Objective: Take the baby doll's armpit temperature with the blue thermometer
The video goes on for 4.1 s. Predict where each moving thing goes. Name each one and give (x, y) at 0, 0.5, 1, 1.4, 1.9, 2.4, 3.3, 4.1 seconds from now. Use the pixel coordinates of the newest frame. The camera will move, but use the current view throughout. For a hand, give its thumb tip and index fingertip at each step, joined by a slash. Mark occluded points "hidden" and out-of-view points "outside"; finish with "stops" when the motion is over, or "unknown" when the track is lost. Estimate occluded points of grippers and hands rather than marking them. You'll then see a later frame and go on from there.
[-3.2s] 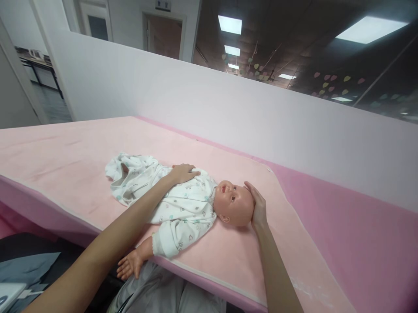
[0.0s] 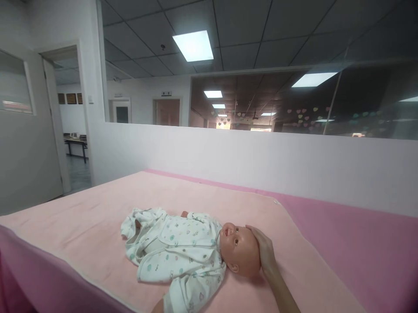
blue-tipped thermometer: hidden hidden hidden hidden hidden (216, 213) (214, 195) (232, 287)
left hand: (265, 236)/(261, 222) (254, 243)/(259, 218) (208, 213)/(213, 198) (212, 242)/(213, 236) (202, 212)/(206, 211) (204, 216)/(207, 215) (205, 221)/(207, 221) (207, 229)/(208, 225)

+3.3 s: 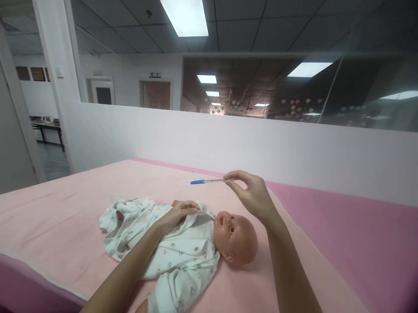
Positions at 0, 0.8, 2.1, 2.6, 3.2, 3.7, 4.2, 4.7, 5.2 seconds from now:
blue-tipped thermometer: (208, 181) (226, 278) hidden hidden hidden hidden hidden hidden hidden
left hand: (198, 210)/(199, 210) (199, 218)/(201, 214) (199, 227)/(202, 227) (200, 227)/(202, 227) (197, 234)/(201, 228) (198, 230)/(200, 229) (198, 232)/(200, 228) (197, 230)/(199, 228) (201, 227)/(200, 227)
right hand: (227, 180)/(224, 179) (236, 299)/(229, 303) (205, 236)/(201, 233) (201, 232)/(199, 232) (201, 231)/(199, 232) (202, 232)/(199, 234) (200, 232)/(199, 231) (201, 232)/(198, 235) (202, 232)/(201, 230)

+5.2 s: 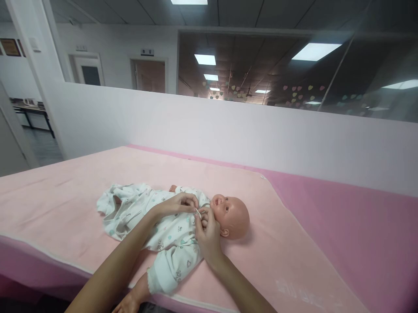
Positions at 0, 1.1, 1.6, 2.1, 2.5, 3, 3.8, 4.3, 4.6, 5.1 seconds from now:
left hand: (197, 209)/(197, 209) (192, 207)/(197, 205) (179, 223)/(194, 202) (183, 220)/(190, 207) (178, 222)/(192, 201) (184, 212)/(192, 208) (179, 212)/(191, 201) stops
right hand: (198, 214)/(198, 212) (200, 213)/(196, 209) (184, 212)/(180, 206) (190, 210)/(185, 209) (192, 210)/(185, 207) (192, 212)/(184, 209) (186, 212)/(185, 212) stops

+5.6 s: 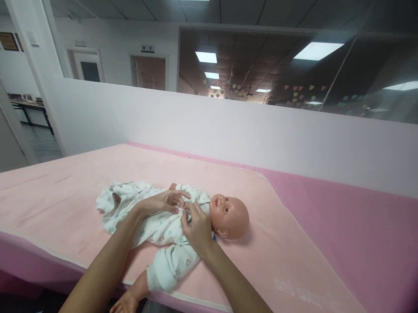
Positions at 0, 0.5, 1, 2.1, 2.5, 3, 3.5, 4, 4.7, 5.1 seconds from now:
white patterned baby onesie: (161, 228) (163, 228) (158, 223) (158, 214) (159, 220) stops
left hand: (180, 212)/(192, 197) (178, 214)/(190, 197) (179, 214)/(190, 202) (156, 209)/(162, 203) (157, 211)/(163, 210) (159, 218)/(164, 211) (160, 220)/(168, 214) (160, 218)/(166, 214) (158, 220)/(166, 210) (157, 219)/(166, 207)
right hand: (188, 211)/(184, 209) (188, 211)/(184, 208) (187, 209)/(184, 211) (182, 219)/(174, 211) (170, 220)/(166, 210) (170, 219)/(169, 219) (172, 215)/(172, 217) (175, 210)/(175, 210) (172, 213)/(170, 212) (171, 213)/(170, 212)

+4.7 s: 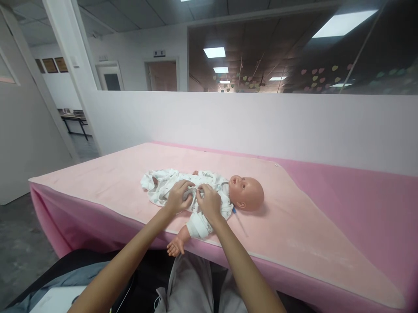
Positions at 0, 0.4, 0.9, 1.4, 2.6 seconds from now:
left hand: (189, 194)/(195, 187) (188, 194)/(194, 185) (188, 192)/(193, 179) (190, 191)/(195, 182) (190, 189)/(192, 187)

